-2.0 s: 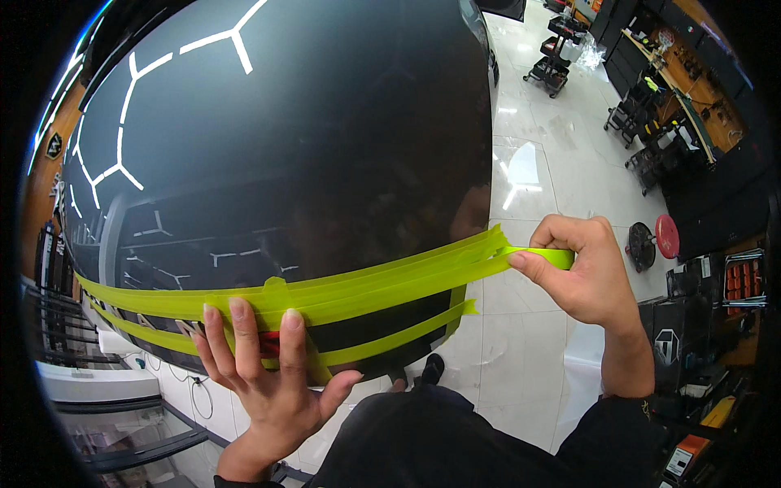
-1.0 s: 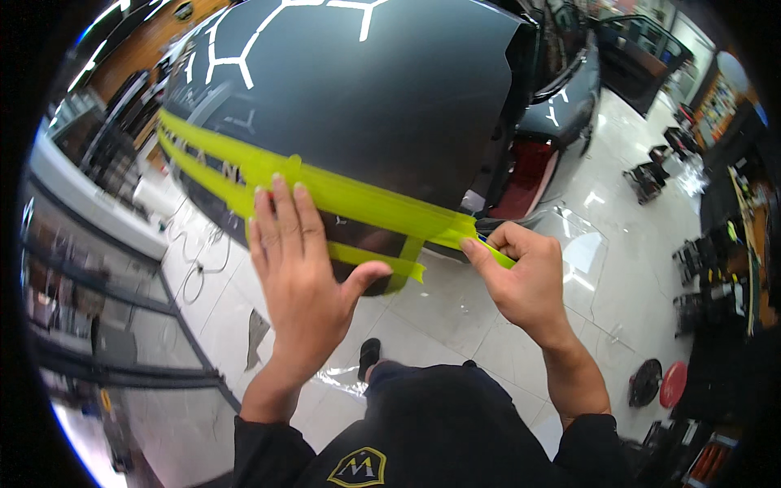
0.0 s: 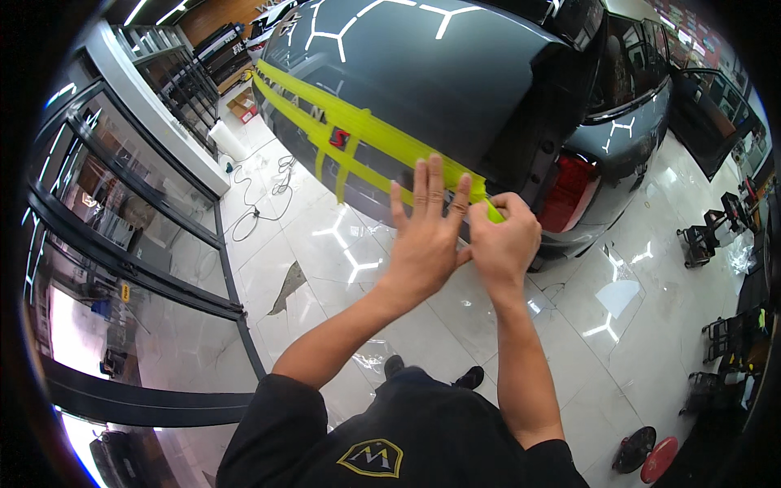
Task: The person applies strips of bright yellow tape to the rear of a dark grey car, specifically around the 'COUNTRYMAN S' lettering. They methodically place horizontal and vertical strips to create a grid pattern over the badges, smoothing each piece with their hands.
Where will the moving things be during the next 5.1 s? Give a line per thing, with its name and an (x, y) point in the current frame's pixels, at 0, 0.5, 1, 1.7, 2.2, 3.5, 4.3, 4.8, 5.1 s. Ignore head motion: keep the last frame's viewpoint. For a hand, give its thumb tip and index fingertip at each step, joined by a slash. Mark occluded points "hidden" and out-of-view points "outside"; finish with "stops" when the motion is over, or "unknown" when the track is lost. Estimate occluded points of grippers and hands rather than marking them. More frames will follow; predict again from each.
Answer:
roll of bright yellow tape: (493, 212) (526, 388) (381, 336) (295, 222) (304, 198) (282, 192) (312, 224) (319, 238) (320, 241)
left hand: (476, 247)/(466, 176) (520, 343)/(549, 292) (371, 338)/(387, 321) (289, 221)/(293, 210) (297, 205)/(306, 182) (289, 194)/(310, 187) (309, 217)/(333, 212) (319, 227)/(332, 223) (319, 227)/(329, 223)
right hand: (481, 203)/(489, 205) (540, 378)/(535, 387) (377, 339)/(382, 336) (289, 229)/(295, 214) (293, 208)/(302, 196) (268, 185)/(275, 177) (293, 231)/(308, 223) (299, 246)/(309, 244) (302, 252)/(312, 248)

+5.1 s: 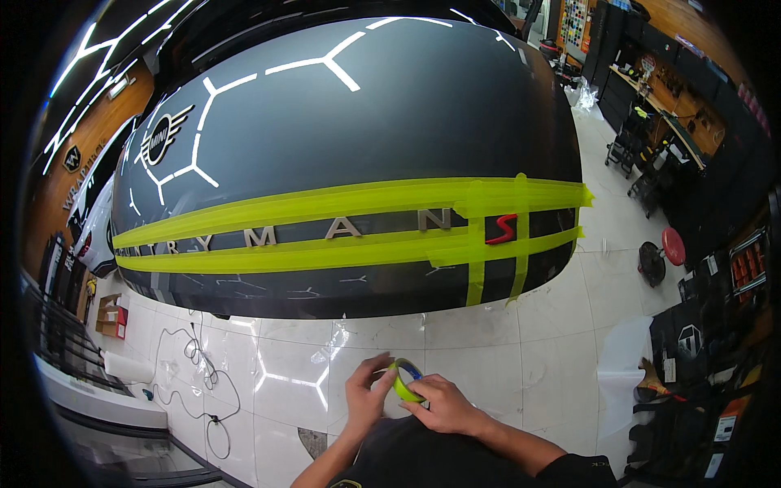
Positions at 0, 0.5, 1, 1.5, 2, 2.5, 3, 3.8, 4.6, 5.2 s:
roll of bright yellow tape: (409, 381) (413, 386) (421, 391) (428, 392) (426, 388) (419, 390) (420, 386) (479, 357) (472, 358) (463, 354)
left hand: (393, 372)/(391, 359) (396, 375)/(394, 367) (401, 375)/(401, 370) (408, 370)/(413, 372) (406, 375)/(405, 373) (397, 377)/(395, 376) (387, 378)/(383, 374) (464, 196)/(461, 189) (466, 190)/(456, 183) (473, 189)/(462, 185)
right hand: (405, 407)/(408, 394) (407, 406)/(413, 394) (417, 412)/(419, 399) (426, 411)/(426, 398) (425, 406)/(426, 395) (418, 405)/(421, 400) (419, 400)/(423, 394) (487, 377)/(475, 362) (486, 368)/(476, 387) (475, 362)/(470, 383)

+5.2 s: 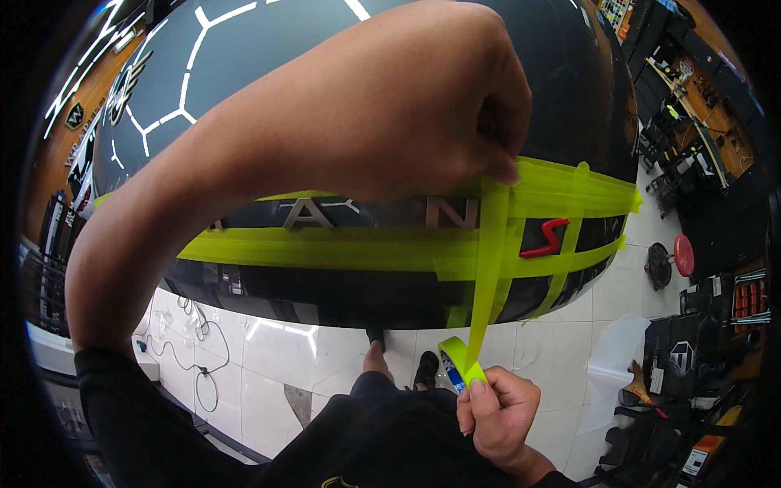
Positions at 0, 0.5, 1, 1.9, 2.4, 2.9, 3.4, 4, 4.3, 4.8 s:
roll of bright yellow tape: (461, 367) (456, 367) (455, 366) (452, 362) (450, 362) (457, 370) (452, 359) stops
left hand: (519, 171)/(502, 162) (519, 168)/(503, 159) (531, 171)/(514, 161) (518, 168)/(503, 158) (524, 172)/(508, 161) (512, 169)/(503, 160) (522, 176)/(511, 168) (503, 171)/(487, 163) (505, 168)/(486, 160) (490, 152)/(499, 134)
right hand: (474, 381)/(463, 401) (470, 380)/(460, 402) (470, 380)/(459, 401) (464, 376)/(454, 397) (462, 375)/(454, 397) (468, 387)/(457, 405) (463, 375)/(451, 396) (458, 375)/(448, 395) (455, 375)/(448, 396) (461, 367)/(449, 389)

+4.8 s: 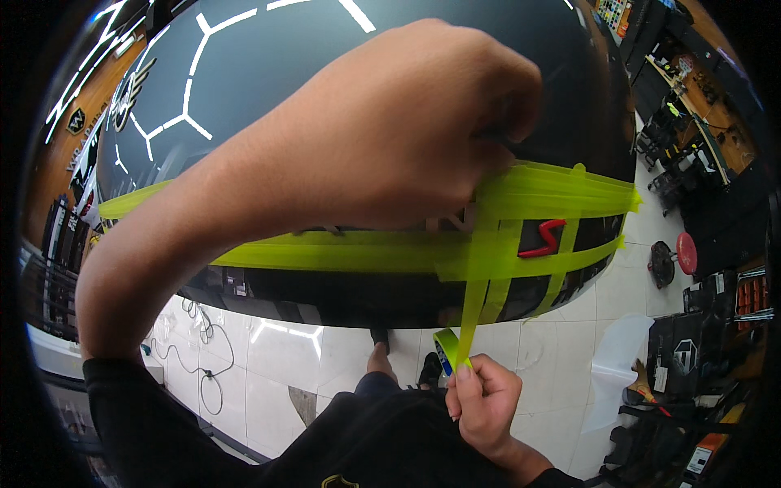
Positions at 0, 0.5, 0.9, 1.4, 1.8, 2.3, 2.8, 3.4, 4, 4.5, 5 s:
roll of bright yellow tape: (451, 354) (449, 351) (448, 348) (449, 347) (454, 348) (453, 343) (456, 337) (444, 356) (430, 379) (438, 441) (421, 383)
left hand: (486, 155)/(494, 138) (443, 328)/(484, 228) (437, 341)/(504, 238) (449, 251)/(481, 168) (471, 279)/(507, 182) (463, 312)/(522, 184) (466, 308)/(511, 181) (432, 424)/(483, 380) (421, 393)/(438, 376) (412, 386)/(422, 387) (395, 169)/(418, 192)
right hand: (462, 367)/(451, 388) (458, 361)/(448, 381) (455, 356)/(447, 378) (458, 354)/(445, 375) (458, 350)/(439, 348) (468, 329)/(442, 339) (478, 321)/(456, 320) (425, 361)/(423, 345) (417, 409)/(417, 375) (411, 482)/(418, 455) (415, 416)/(414, 391)

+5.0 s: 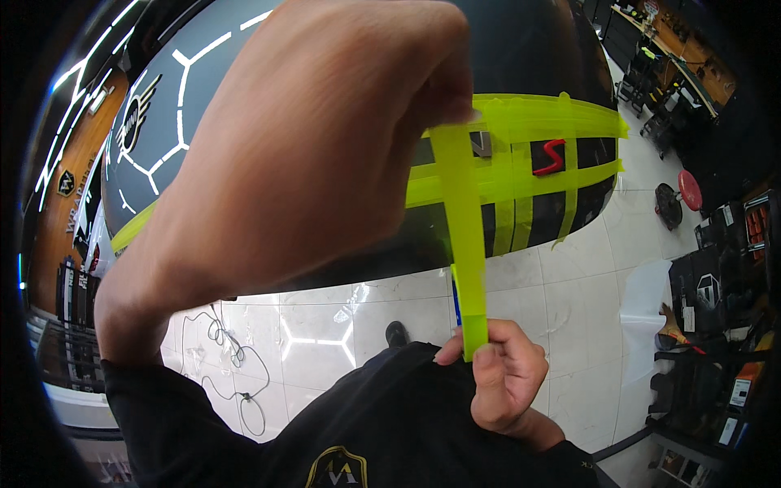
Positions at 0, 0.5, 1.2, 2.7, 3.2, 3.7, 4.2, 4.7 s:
roll of bright yellow tape: (470, 317) (453, 352) (457, 356) (452, 346) stops
left hand: (423, 98)/(444, 107) (385, 78)/(393, 88) (429, 93)/(433, 102) (430, 100)/(433, 104) (433, 100)/(438, 107) (433, 99)/(443, 106) (444, 105)/(455, 107) (440, 106)/(447, 106)
right hand: (472, 350)/(464, 329) (449, 366)/(443, 374) (462, 375)/(454, 386) (455, 360)/(448, 375) stops

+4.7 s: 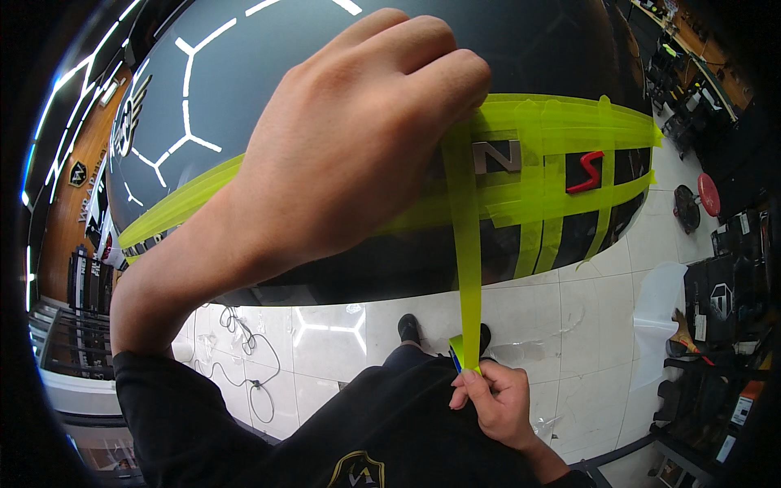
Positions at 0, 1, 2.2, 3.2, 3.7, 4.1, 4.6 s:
roll of bright yellow tape: (465, 357) (468, 351) (469, 364) (464, 352) (460, 334) (461, 322) (476, 318)
left hand: (465, 106)/(474, 107) (452, 89)/(457, 72) (405, 192)/(472, 175) (412, 302)/(478, 279) (425, 333)/(490, 281) (419, 322)/(491, 289) (419, 313)/(490, 289)
right hand: (467, 372)/(458, 387) (470, 364)/(458, 378) (473, 378)/(459, 392) (471, 364)/(455, 363) (462, 355)/(446, 344) (471, 314)/(448, 319) (494, 334)/(478, 316)

